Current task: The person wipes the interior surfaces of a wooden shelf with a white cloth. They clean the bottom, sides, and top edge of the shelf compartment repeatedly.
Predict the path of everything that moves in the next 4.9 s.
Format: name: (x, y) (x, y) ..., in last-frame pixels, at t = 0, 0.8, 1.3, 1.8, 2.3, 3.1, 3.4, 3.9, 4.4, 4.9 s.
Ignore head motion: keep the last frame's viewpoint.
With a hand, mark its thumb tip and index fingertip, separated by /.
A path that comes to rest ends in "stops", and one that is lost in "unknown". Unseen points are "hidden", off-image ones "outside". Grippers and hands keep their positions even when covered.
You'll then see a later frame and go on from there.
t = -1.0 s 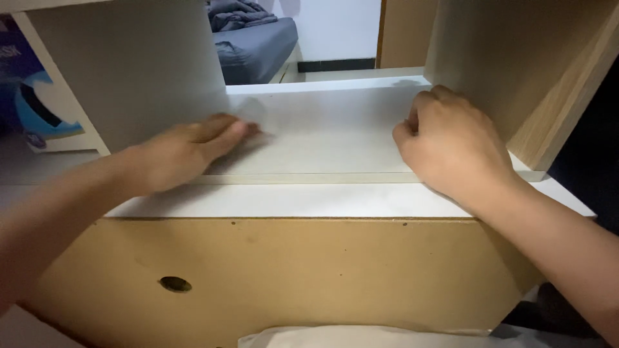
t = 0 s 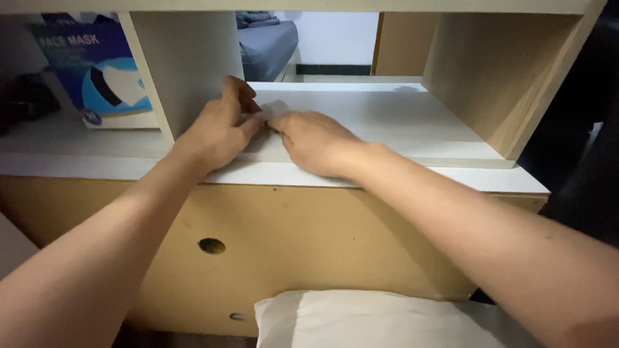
small white cloth: (275, 110) (347, 128) (392, 121) (438, 115) (483, 109) (450, 94) hidden hidden hidden hidden
left hand: (262, 115)/(250, 97) (260, 104)/(249, 106) (257, 108)/(253, 114) (258, 110)/(253, 120) (256, 110)/(250, 134) (257, 110)/(253, 129) (261, 109)/(253, 118) (256, 108)/(252, 120) (261, 103)/(252, 119) (261, 105)/(254, 117)
right hand: (285, 136)/(277, 136) (324, 140)/(344, 148) (326, 115)/(349, 144) (360, 115)/(375, 118) (436, 159)/(494, 165) (407, 116)/(431, 84) (383, 75)/(396, 86) (335, 81)/(350, 93) (295, 89)/(314, 110) (396, 96)/(408, 112)

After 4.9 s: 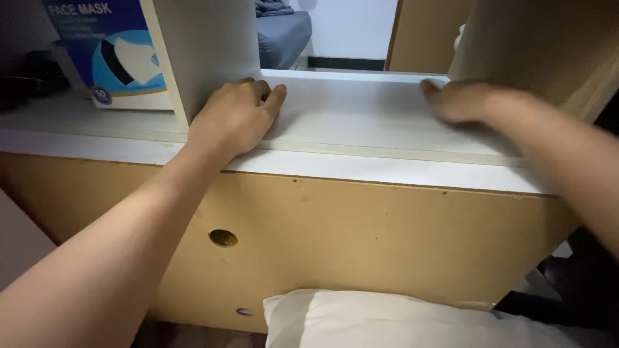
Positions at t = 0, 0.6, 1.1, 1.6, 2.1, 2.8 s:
small white cloth: hidden hidden (349, 125) (458, 161) (469, 155) hidden
left hand: (281, 90)/(270, 104) (279, 89)/(270, 110) (274, 88)/(261, 124) (276, 90)/(263, 119) (274, 91)/(264, 120) (274, 91)/(262, 126)
right hand: (424, 87)/(434, 105) (404, 78)/(434, 113) (333, 151)/(334, 127) (430, 193)/(425, 167) (450, 171)/(420, 163) (400, 167)/(365, 161)

